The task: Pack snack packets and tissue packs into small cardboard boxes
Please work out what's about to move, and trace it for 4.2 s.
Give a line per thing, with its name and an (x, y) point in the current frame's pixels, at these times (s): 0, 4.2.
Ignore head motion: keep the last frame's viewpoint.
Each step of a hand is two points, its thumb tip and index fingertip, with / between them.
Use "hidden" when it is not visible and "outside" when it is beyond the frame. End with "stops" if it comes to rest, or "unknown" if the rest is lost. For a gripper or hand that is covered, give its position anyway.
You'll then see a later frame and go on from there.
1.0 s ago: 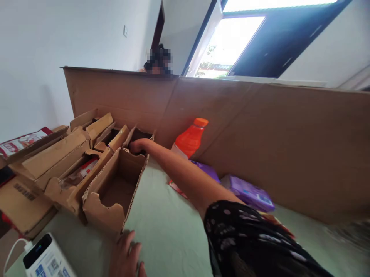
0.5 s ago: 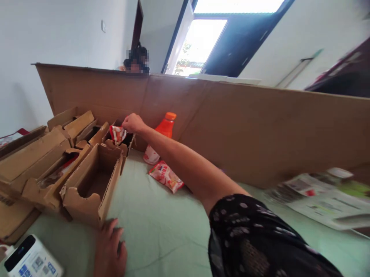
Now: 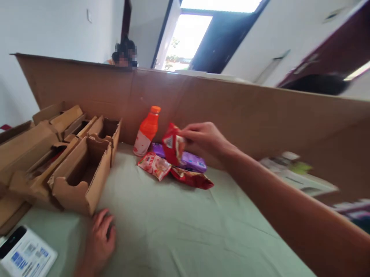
left hand: (109, 224)/(115, 219) (91, 129)/(87, 126)

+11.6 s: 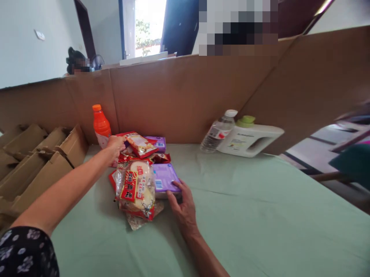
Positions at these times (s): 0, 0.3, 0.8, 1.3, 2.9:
purple tissue pack: (165, 179) (167, 185) (169, 187) (164, 181) (164, 181)
small cardboard box with notched flaps: (38, 185) (38, 185) (32, 196) (30, 192) (38, 211)
right hand: (169, 192)/(172, 183) (168, 197)/(172, 187) (165, 198)/(172, 188) (170, 197)/(179, 185) (57, 215)/(58, 219)

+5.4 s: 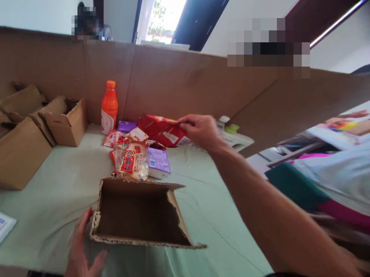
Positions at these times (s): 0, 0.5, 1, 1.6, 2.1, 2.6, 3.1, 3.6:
large red snack pouch: (163, 131) (182, 167) (178, 220) (151, 221) (139, 213) (139, 213) (139, 213) hidden
small cardboard box with notched flaps: (140, 213) (146, 216) (150, 214) (148, 218) (146, 210) (138, 209) (142, 211) (142, 214)
left hand: (101, 245)/(90, 215) (110, 238)/(116, 225) (109, 240)/(112, 236) (106, 244)/(112, 239) (106, 240)/(113, 231) (105, 237)/(107, 219) (104, 230)/(98, 204) (103, 216)/(101, 193)
right hand: (182, 125)/(175, 124) (215, 170)/(211, 161) (201, 201)/(196, 204) (164, 191)/(159, 204) (160, 196)/(154, 200) (189, 258)/(177, 223) (189, 243)/(189, 178) (181, 255)/(166, 199)

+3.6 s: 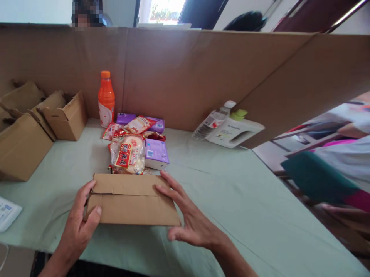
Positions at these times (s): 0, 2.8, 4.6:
clear and red rice cracker bag: (128, 155) (128, 155) (143, 53)
left hand: (94, 202)/(93, 182) (38, 233)/(2, 210) (51, 246)/(45, 215)
right hand: (165, 235)/(155, 185) (116, 216)/(115, 188) (132, 110)/(143, 132)

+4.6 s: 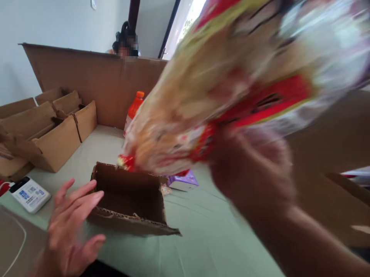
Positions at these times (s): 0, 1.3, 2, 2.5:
clear and red rice cracker bag: (231, 88) (135, 203) (135, 203) hidden
small taped cardboard box: (130, 200) (130, 200) (141, 197) (141, 197)
left hand: (102, 227)/(101, 197) (94, 218)/(87, 194) (105, 197)/(106, 174) (103, 196)/(113, 190)
right hand: (217, 126)/(210, 144) (197, 230)/(182, 196) (165, 215)/(171, 185) (159, 242)/(151, 194)

